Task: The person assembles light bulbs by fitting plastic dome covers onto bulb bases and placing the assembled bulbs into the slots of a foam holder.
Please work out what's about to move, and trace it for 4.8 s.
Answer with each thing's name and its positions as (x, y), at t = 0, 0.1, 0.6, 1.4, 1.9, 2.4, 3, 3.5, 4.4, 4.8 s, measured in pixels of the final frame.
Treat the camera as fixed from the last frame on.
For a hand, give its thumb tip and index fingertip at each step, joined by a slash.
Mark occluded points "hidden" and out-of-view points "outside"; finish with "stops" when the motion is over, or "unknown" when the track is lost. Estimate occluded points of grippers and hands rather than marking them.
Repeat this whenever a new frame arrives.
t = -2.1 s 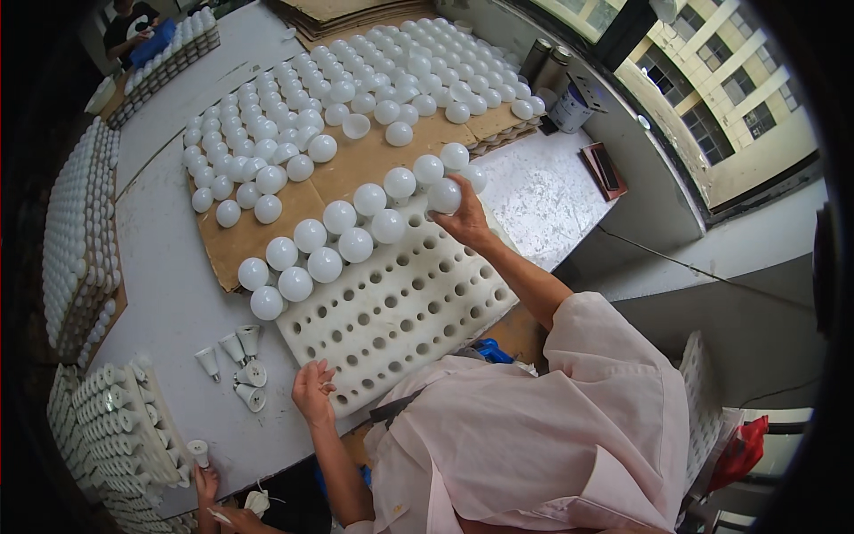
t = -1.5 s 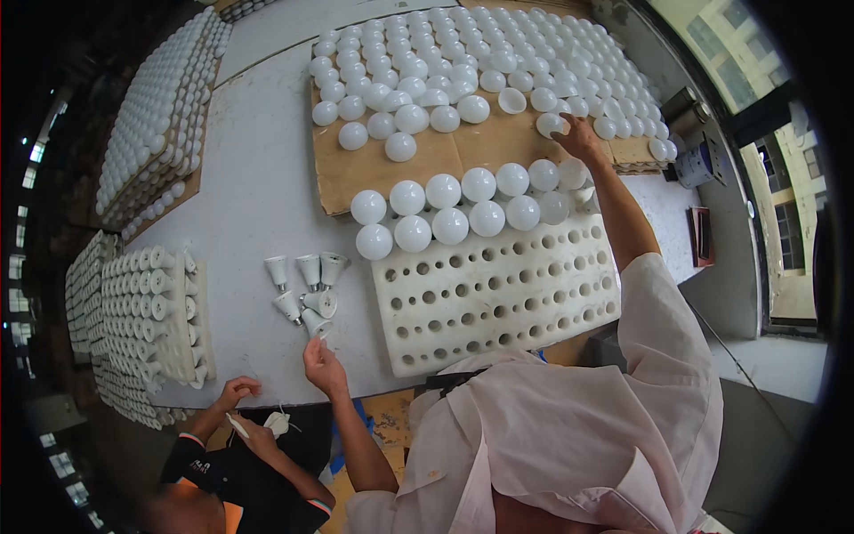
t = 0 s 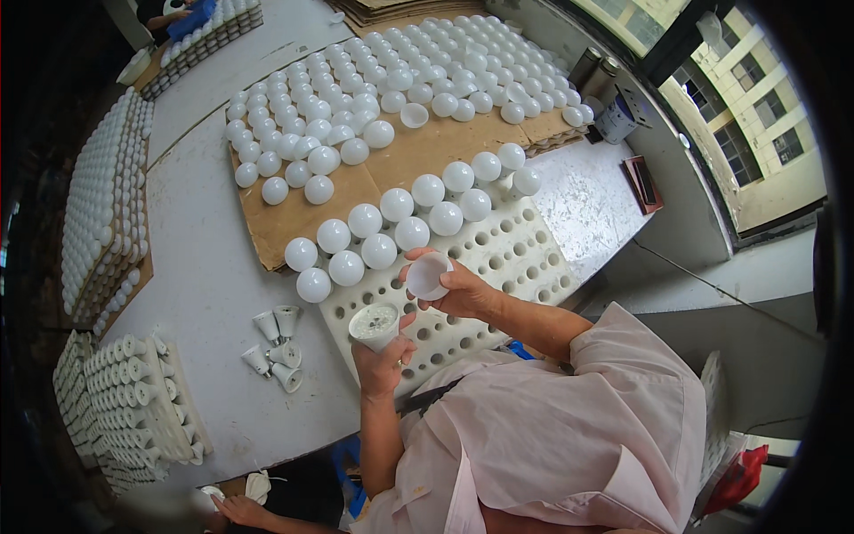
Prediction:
white plastic dome cover: (428, 276) (430, 282) (447, 293) (460, 375) (443, 353) (509, 190) (499, 194) stops
white conical bulb base: (375, 327) (391, 325) (407, 332) (432, 378) (419, 362) hidden hidden hidden hidden hidden
white plastic dome cover: (414, 115) (414, 115) (414, 115) (414, 115) (414, 115) (414, 115) (414, 116) (468, 189) (416, 321) (414, 335)
white conical bulb base: (288, 378) (288, 378) (288, 378) (288, 378) (288, 378) (288, 371) (306, 372) (329, 373) (343, 387) (385, 382)
left hand: (394, 342)/(390, 313) (415, 334)/(409, 312) (429, 347)/(427, 331) (463, 400)/(439, 377) (431, 367)/(431, 364) (290, 384)/(269, 376) (322, 395)/(299, 372) (326, 387)/(317, 368) (355, 396)/(338, 381) (408, 396)/(393, 362)
right hand: (445, 277)/(409, 256) (447, 282)/(409, 260) (453, 319)/(420, 280) (451, 395)/(440, 376) (437, 374)/(426, 339) (505, 209)/(502, 173) (421, 134)/(411, 103) (472, 215)/(466, 168) (422, 341)/(398, 299) (427, 346)/(394, 313)

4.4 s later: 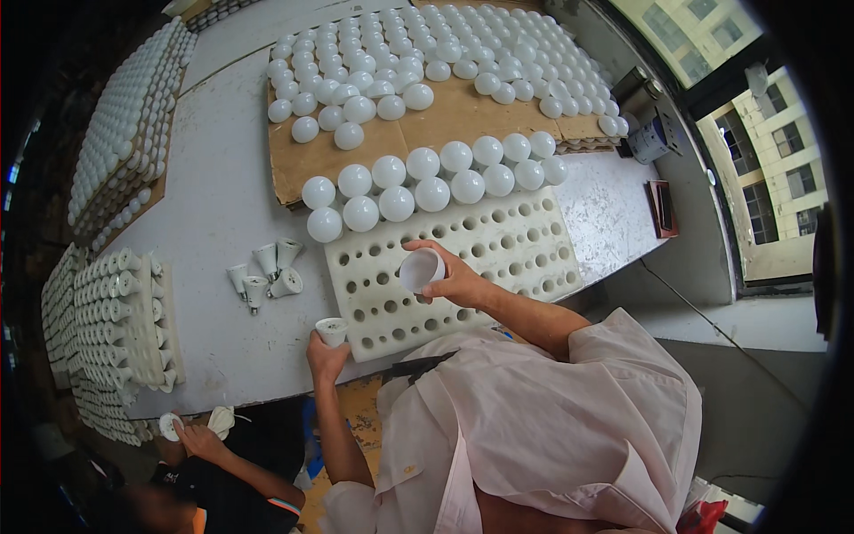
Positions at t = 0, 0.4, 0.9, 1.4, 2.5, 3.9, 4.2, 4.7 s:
white plastic dome cover: (422, 271) (418, 283) (426, 286) (424, 329) (572, 215) hidden hidden (573, 219)
white conical bulb base: (331, 332) (377, 324) (393, 319) (405, 335) hidden hidden hidden hidden
white plastic dome cover: hidden hidden hidden hidden hidden (458, 99) (504, 103) (459, 240)
white conical bulb base: hidden hidden hidden hidden hidden (260, 301) (251, 316) (363, 294)
left hand: (341, 346)/(326, 328) (397, 349)/(388, 313) (401, 339)/(405, 321) (418, 352)/(411, 343) (343, 310)/(338, 305) (267, 310)/(249, 300) (266, 323)/(257, 320) (381, 313)/(380, 283)
right hand: (422, 296)/(407, 251) (427, 300)/(400, 262) (426, 323)/(403, 270) (426, 353)/(394, 316) (557, 231)/(567, 206) (465, 111)/(456, 84) (503, 94)/(499, 101) (487, 231)/(439, 211)

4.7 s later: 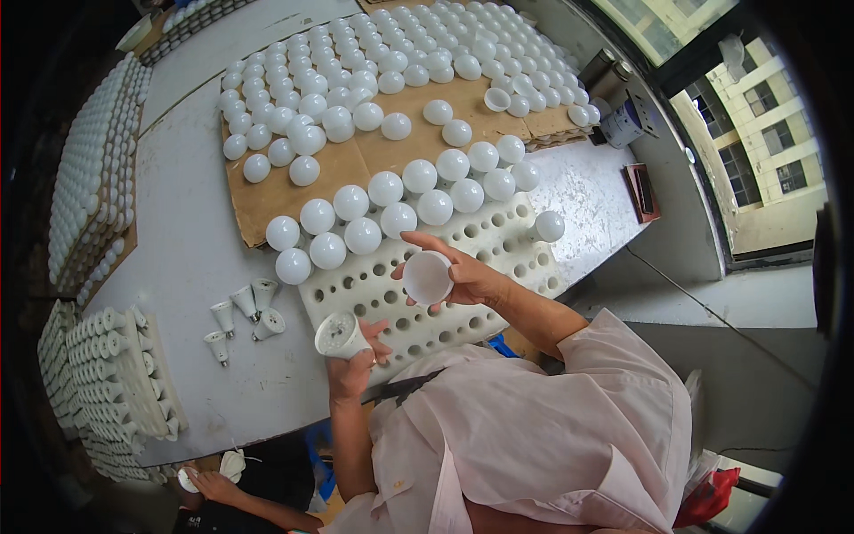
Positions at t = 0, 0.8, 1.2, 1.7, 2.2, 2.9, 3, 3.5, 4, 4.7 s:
white plastic dome cover: (428, 276) (413, 323) (413, 320) (412, 335) (405, 359) (418, 364) (409, 352) (498, 245) (524, 239) (524, 239)
white conical bulb base: (340, 336) (390, 343) (382, 352) (385, 357) (388, 365) (398, 368) hidden hidden hidden hidden
white plastic dome cover: (456, 132) (456, 132) (456, 132) (456, 132) (456, 132) (456, 132) (456, 132) (456, 132) (456, 132) (445, 204)
left hand: (361, 354)/(356, 323) (414, 358)/(407, 339) (403, 369)/(398, 349) (407, 376)/(397, 360) (414, 376)/(396, 368) (413, 362)/(406, 361) (403, 351)/(408, 355) (350, 337)/(359, 334) (280, 359)/(270, 355) (286, 344)/(266, 336)
right hand: (455, 267)/(404, 244) (412, 351)/(391, 316) (417, 344)/(393, 306) (419, 372)/(390, 319) (417, 387)/(385, 341) (409, 373)/(397, 362) (407, 368)/(390, 351) (485, 262)/(489, 231) (466, 156)/(472, 134) (451, 218)/(436, 182)

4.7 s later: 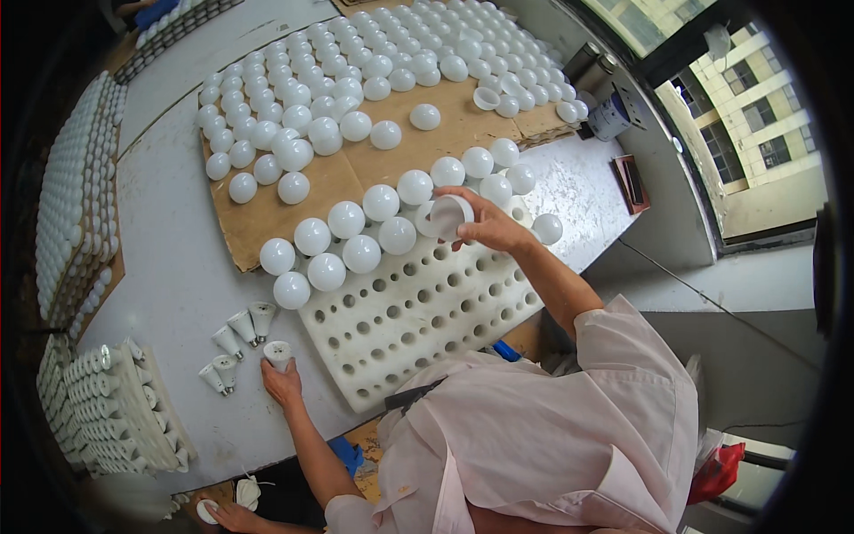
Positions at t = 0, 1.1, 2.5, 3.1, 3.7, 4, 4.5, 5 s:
white plastic dome cover: (448, 216) (421, 326) (417, 332) (434, 357) (444, 363) (459, 337) (499, 261) (499, 261)
white conical bulb base: (278, 355) (394, 374) (414, 367) (415, 378) (425, 378) (439, 357) hidden hidden
white conical bulb base: hidden hidden (258, 398) (258, 398) (258, 398) (258, 398) (246, 373) (249, 370)
left hand: (289, 363)/(268, 358) (411, 380)/(413, 359) (380, 332)/(431, 335) (411, 346)/(427, 361) (438, 369)/(434, 368) (405, 357)/(415, 355) (266, 382)/(243, 376) (266, 384)/(239, 373)
right hand: (456, 231)/(436, 193) (426, 359)/(398, 307) (424, 369)/(403, 313) (434, 381)/(403, 343) (436, 378)/(426, 363) (457, 354)/(443, 323) (452, 230)/(448, 205) (367, 147)/(363, 115)

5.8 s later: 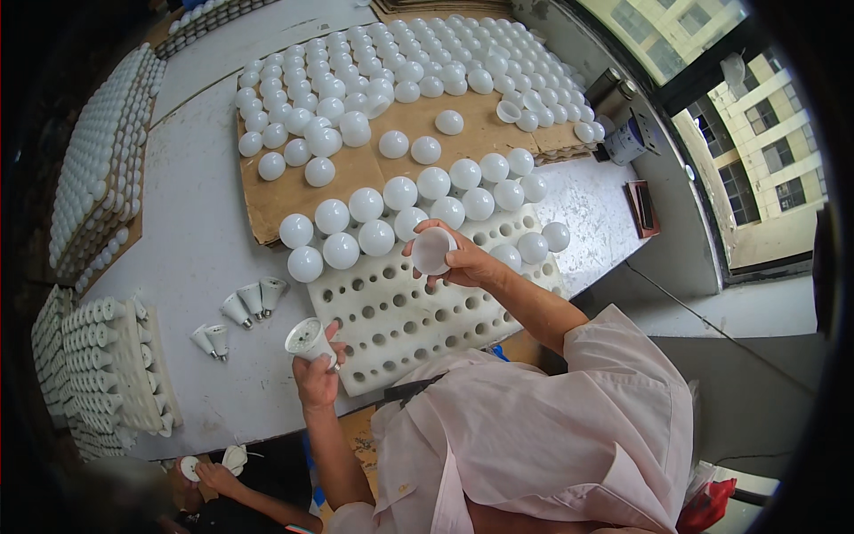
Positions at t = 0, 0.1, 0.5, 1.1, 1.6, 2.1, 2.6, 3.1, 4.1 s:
white plastic dome cover: (432, 251) (427, 276) (422, 301) (417, 355) (429, 370) (409, 335) (467, 270) stops
white conical bulb base: (310, 342) (349, 337) (393, 353) (400, 381) (408, 393) (393, 373) hidden hidden hidden
white plastic dome cover: (392, 144) (392, 144) (392, 144) (392, 144) (392, 144) (392, 144) (392, 144) (397, 144) (415, 304)
white conical bulb base: hidden hidden hidden (278, 324) (278, 324) (278, 324) (278, 324) (274, 304) (383, 362)
left hand: (325, 354)/(316, 326) (363, 354)/(361, 322) (408, 351)/(408, 332) (419, 381)/(402, 365) (427, 386)/(418, 375) (377, 328)/(415, 336) (302, 339)/(281, 333) (296, 327)/(270, 319) (394, 357)/(396, 334)
right hand: (449, 259)/(419, 231) (443, 283)/(412, 254) (437, 307)/(406, 279) (428, 380)/(389, 341) (425, 386)/(407, 369) (414, 371)/(391, 318) (469, 288)/(453, 256) (407, 163)/(401, 136) (422, 328)/(393, 286)

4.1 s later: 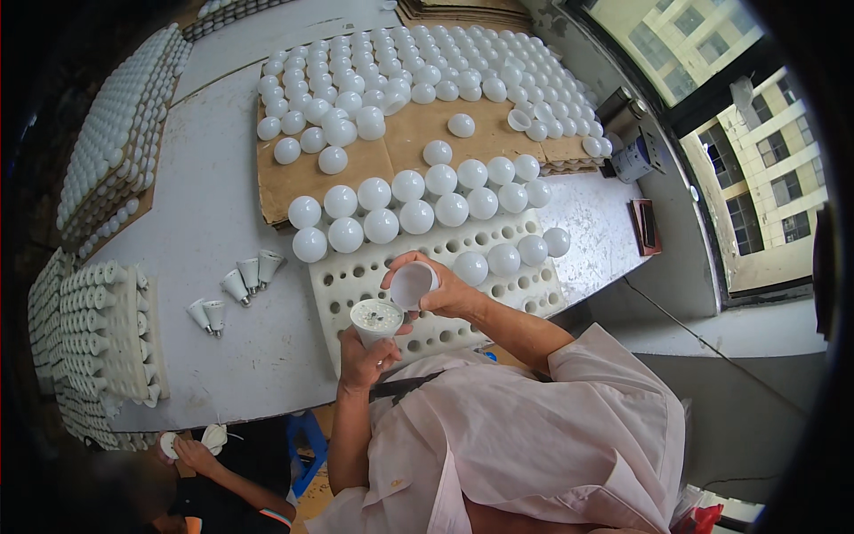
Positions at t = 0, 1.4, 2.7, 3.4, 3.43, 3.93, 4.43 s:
white plastic dome cover: (412, 284) (418, 328) (435, 277) stops
white conical bulb base: (376, 322) (390, 344) hidden hidden hidden hidden hidden
white plastic dome cover: hidden hidden (405, 112) (406, 280) (405, 282) (407, 340) (411, 349)
white conical bulb base: hidden hidden (273, 315) (376, 321) (376, 321) (385, 349) (389, 355)
left hand: (387, 339)/(391, 319) (384, 349)/(391, 346) (287, 318)/(272, 312) (389, 340)/(390, 314) (389, 340)/(391, 317) (406, 365)/(400, 352) (413, 358)/(404, 348)
right hand: (418, 310)/(393, 269) (415, 345)/(405, 319) (392, 123)/(404, 103) (413, 300)/(387, 254) (413, 303)/(387, 257) (413, 364)/(381, 320) (413, 365)/(383, 332)

